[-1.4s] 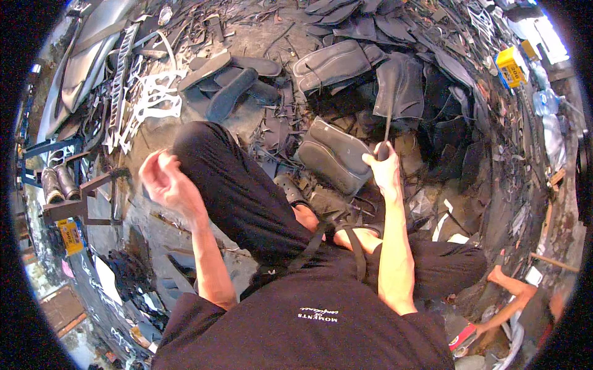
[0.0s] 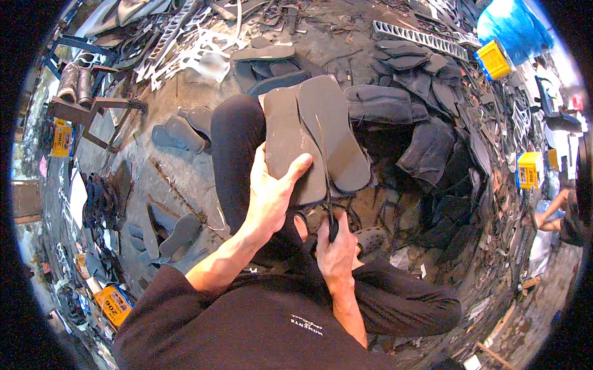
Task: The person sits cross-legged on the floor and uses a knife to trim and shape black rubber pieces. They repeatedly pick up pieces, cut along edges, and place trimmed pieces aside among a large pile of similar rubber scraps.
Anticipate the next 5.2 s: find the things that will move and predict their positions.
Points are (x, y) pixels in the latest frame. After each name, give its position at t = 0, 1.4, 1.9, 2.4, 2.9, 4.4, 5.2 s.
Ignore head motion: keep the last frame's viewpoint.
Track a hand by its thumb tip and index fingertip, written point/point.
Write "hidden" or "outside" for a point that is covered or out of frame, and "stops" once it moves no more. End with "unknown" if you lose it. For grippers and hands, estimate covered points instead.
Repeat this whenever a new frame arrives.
long knife with black handle: (330, 196) (351, 133) (342, 208) (353, 195) (436, 163) (361, 117) (377, 160)
black rubber sole 1: (292, 146) (307, 167) (303, 234) (300, 243) (326, 122) (304, 166) (299, 224)
black rubber sole 2: (334, 134) (370, 160) stops
left hand: (308, 156)/(286, 138) (319, 189)/(307, 167) (340, 176)/(348, 185) (362, 227)/(359, 224) (295, 124)/(289, 121) (318, 193)/(317, 176) (348, 226)/(346, 213)
right hand: (321, 222)/(330, 213) (334, 175)/(329, 168) (349, 249)/(356, 239) (391, 246)/(389, 249) (440, 202)/(406, 220) (329, 165)/(328, 161) (382, 207)/(362, 221)

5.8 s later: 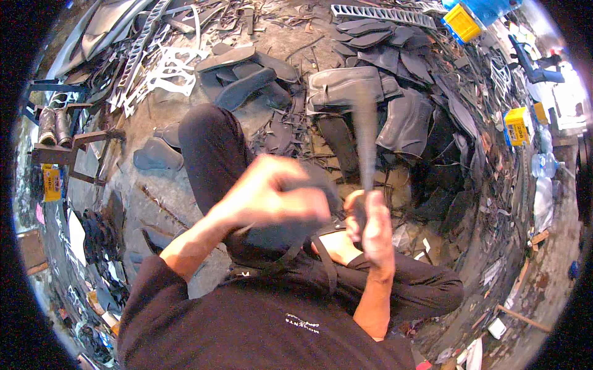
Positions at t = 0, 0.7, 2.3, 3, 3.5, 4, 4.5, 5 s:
long knife with black handle: (366, 153) (314, 194) (345, 146) (338, 201) (366, 161) (423, 136) (352, 184) (354, 184)
black rubber sole 1: (285, 215) (256, 130) hidden hidden hidden hidden hidden hidden
black rubber sole 2: (339, 144) (339, 144) (339, 143) (323, 140) (339, 169) (355, 183) (323, 205) (297, 202)
left hand: (318, 209)/(316, 193) (270, 142)/(274, 147) (149, 213)/(153, 210) (316, 132)/(312, 130) (333, 163)/(325, 154) (306, 144)/(294, 118) (341, 149)/(339, 161) (330, 201)/(330, 185)
right hand: (376, 189)/(349, 208) (330, 238)/(330, 240) (339, 171)/(358, 152) (357, 223)/(345, 225) (373, 173)/(370, 182) (372, 178)/(376, 172) (356, 224)/(354, 219) (378, 229)/(365, 239)

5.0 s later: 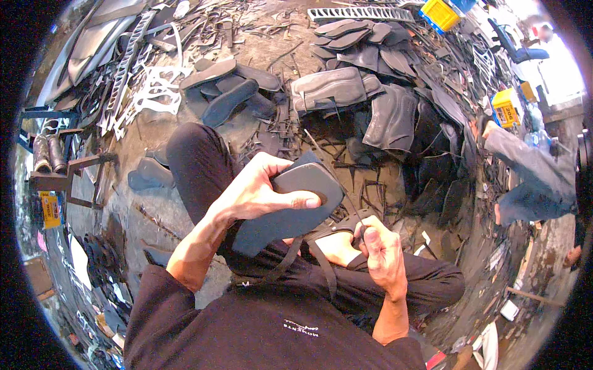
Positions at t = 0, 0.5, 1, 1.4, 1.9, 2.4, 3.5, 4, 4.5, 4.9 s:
long knife with black handle: (341, 185) (384, 160) (322, 186) (327, 161) (383, 126) (324, 199) (296, 173) (249, 164) (429, 139) (419, 134)
black rubber sole 2: (285, 208) (274, 135) (273, 130) (297, 155) (315, 195) (294, 225) (242, 147) (241, 160) (195, 193) (162, 220)
black rubber sole 4: (402, 118) (402, 118) (402, 118) (402, 118) (402, 118) (402, 118) (402, 118) (402, 118) (408, 122) (385, 120)
left hand: (317, 204)/(316, 189) (259, 116)/(259, 115) (291, 138)/(291, 136) (317, 188)/(313, 173) (324, 251)/(328, 228) (305, 172)/(316, 179) (265, 165)/(267, 167) (252, 194)/(259, 191) (178, 190)/(187, 178) (334, 161)/(326, 148)
right hand: (369, 227)/(359, 237) (397, 198)/(368, 218) (336, 230)/(335, 232) (341, 197)/(340, 201) (374, 172)/(352, 176) (345, 237)/(344, 231) (319, 216)/(317, 216) (281, 195)/(285, 205) (396, 140)/(408, 151) (365, 162)/(374, 155)

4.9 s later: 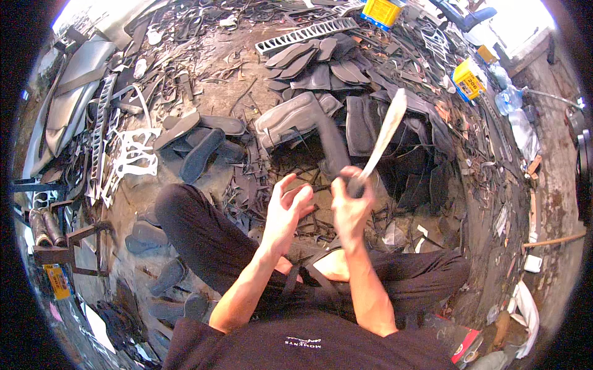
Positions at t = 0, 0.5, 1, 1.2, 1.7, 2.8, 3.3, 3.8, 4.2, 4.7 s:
long knife with black handle: (382, 141) (332, 199) (321, 205) (317, 192) (308, 177) (299, 219) (284, 222) (310, 167) (286, 229) (248, 215)
black rubber sole 3: (330, 141) (261, 174) (273, 189) (277, 194) (277, 198) (268, 263) (280, 277) (217, 182) (219, 197) (219, 215)
black rubber sole 4: (346, 138) (295, 154) (318, 166) (324, 168) (329, 178) (351, 175) stops
left hand: (305, 191)/(297, 180) (263, 170)/(264, 172) (293, 184)/(268, 173) (300, 194)/(273, 177) (301, 202)/(279, 180) (269, 206)/(282, 210) (304, 251)/(308, 244) (239, 201)/(240, 197) (246, 203)/(248, 203) (250, 232)/(249, 227)
right hand: (337, 182)/(344, 174) (330, 244)/(333, 242) (326, 251)/(332, 243) (319, 235)/(324, 234) (313, 224)/(316, 200) (325, 251)/(326, 244) (336, 248)/(344, 250) (334, 210)/(323, 225) (303, 261)/(308, 250) (278, 245)/(288, 252)

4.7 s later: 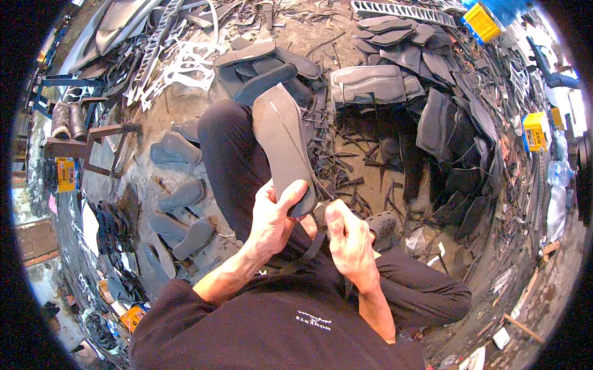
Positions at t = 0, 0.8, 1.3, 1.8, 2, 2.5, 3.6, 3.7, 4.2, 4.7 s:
long knife with black handle: (304, 162) (324, 138) (350, 133) (387, 151) (401, 159) (332, 187) (424, 156) (426, 156) (438, 158) (426, 159)
black rubber sole 3: (284, 150) (294, 195) (304, 222) (295, 252) (296, 156) (279, 129) (332, 209) (333, 199) (277, 123) (256, 61)
left hand: (300, 181)/(299, 175) (285, 148)/(290, 148) (340, 195)/(337, 190) (338, 254)/(332, 234) (295, 150)/(288, 145) (297, 140)/(296, 137) (319, 185)/(325, 164) (331, 215)/(332, 187) (271, 149)/(265, 114) (318, 123)/(325, 120)
right hand: (327, 207)/(328, 216) (310, 199)/(316, 193) (364, 189)/(352, 203) (353, 216)/(349, 227) (398, 200)/(368, 217) (348, 232)/(345, 231) (365, 195)/(369, 187) (368, 190)/(371, 188) (402, 187)/(406, 184) (395, 184)/(395, 191)

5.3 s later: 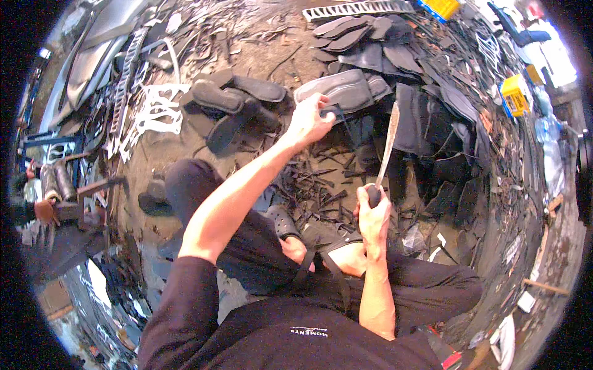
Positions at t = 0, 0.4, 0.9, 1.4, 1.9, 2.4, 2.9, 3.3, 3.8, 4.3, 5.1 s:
long knife with black handle: (387, 153) (403, 158) (379, 156) (373, 150) (323, 170) (323, 176) (384, 131) (322, 198) (359, 152) (331, 172) (292, 200)
black rubber sole 4: hidden hidden (391, 166) (354, 147) (289, 153) (304, 190) (326, 205) (295, 219) (297, 250) (293, 277) (241, 180)
left hand: (333, 111)/(326, 99) (354, 152)/(347, 141) (312, 121)/(301, 108) (336, 160)/(335, 166) (287, 141)/(290, 140) (308, 183)/(305, 169) (323, 215)/(318, 201) (290, 158)/(298, 161) (326, 239)/(321, 219) (321, 279)/(320, 251) (254, 182)/(255, 168)
right hand: (362, 187)/(365, 191) (371, 183)/(370, 189) (372, 184)/(384, 177) (347, 179)/(355, 179) (347, 230)/(349, 213) (341, 217)/(340, 216) (343, 195)/(345, 180) (337, 241)/(338, 232) (374, 203)/(356, 219) (352, 241)/(346, 247) (315, 243)/(319, 238)

